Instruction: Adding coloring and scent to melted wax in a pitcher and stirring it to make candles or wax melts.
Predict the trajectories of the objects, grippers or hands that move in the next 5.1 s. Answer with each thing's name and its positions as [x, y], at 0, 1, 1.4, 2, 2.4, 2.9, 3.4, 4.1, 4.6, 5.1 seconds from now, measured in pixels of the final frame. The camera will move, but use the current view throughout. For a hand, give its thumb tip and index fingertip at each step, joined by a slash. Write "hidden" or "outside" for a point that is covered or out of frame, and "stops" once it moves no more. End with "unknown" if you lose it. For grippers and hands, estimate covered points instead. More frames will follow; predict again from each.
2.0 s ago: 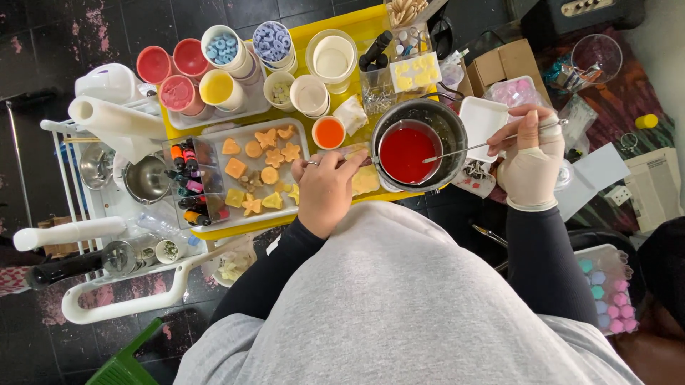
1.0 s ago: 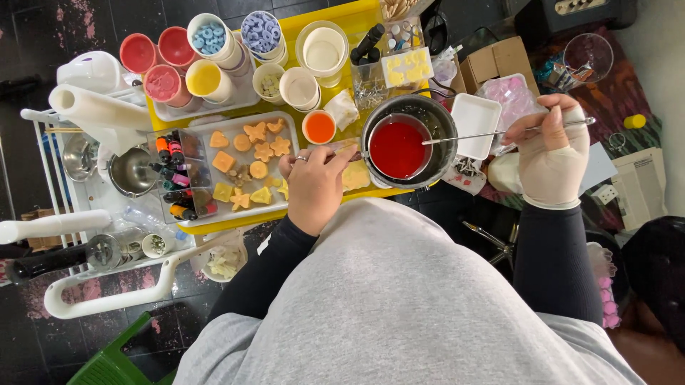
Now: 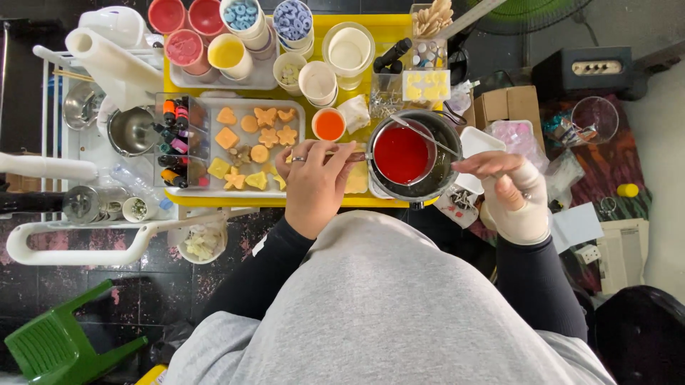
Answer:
long metal stirring spoon: [449, 151] [268, 169] [276, 125] [314, 110] [317, 110] [316, 111] [318, 105] stops
left hand: [349, 164]/[351, 146] [278, 161]/[288, 164] [265, 142]/[265, 136] [303, 118]/[308, 117] [308, 117]/[311, 114] [307, 118]/[318, 112] [311, 119]/[317, 109] [252, 174]/[248, 168] [286, 188]/[268, 168] [278, 183]/[267, 168]
right hand: [507, 183]/[487, 176] [306, 212]/[269, 201] [375, 195]/[360, 175] [422, 207]/[419, 190] [417, 202]/[411, 184] [419, 201]/[410, 185] [418, 198]/[409, 184] [369, 174]/[356, 161] [356, 179]/[346, 159] [359, 180]/[346, 161]

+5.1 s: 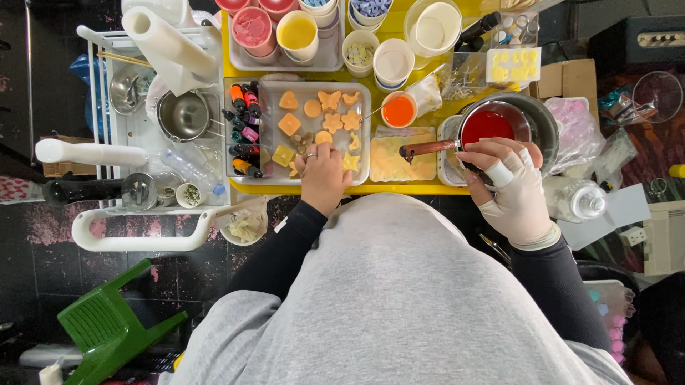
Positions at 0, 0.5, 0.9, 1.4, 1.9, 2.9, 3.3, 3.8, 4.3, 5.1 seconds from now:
yellow star wax melt: [350, 163] [362, 162] [402, 176] [412, 182] [414, 181] [414, 183] [413, 185] [325, 164] [348, 170] [348, 170]
left hand: [350, 173]/[340, 158] [359, 173]/[356, 145] [392, 191]/[382, 142] [397, 194]/[395, 148] [396, 194]/[392, 151] [402, 202]/[399, 152] [402, 201]/[401, 155] [327, 178]/[316, 161] [348, 181]/[342, 166] [341, 164]/[335, 153]
right hand: [468, 174]/[461, 156] [468, 168]/[464, 155] [426, 199]/[433, 153] [420, 207]/[430, 164] [423, 204]/[432, 159] [424, 201]/[430, 173] [419, 202]/[426, 175] [459, 176]/[467, 160] [469, 176]/[471, 165] [477, 177]/[479, 169]

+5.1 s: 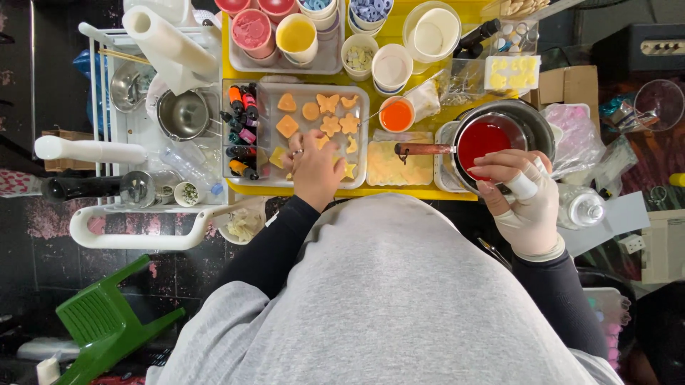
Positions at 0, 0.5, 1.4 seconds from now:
orange flower wax melt: [349, 124] [349, 124] [350, 144]
left hand: [342, 164]/[337, 154] [337, 128]/[339, 109] [349, 163]/[336, 141]
right hand: [476, 181]/[479, 173] [481, 185]/[483, 177] [469, 187]/[468, 185]

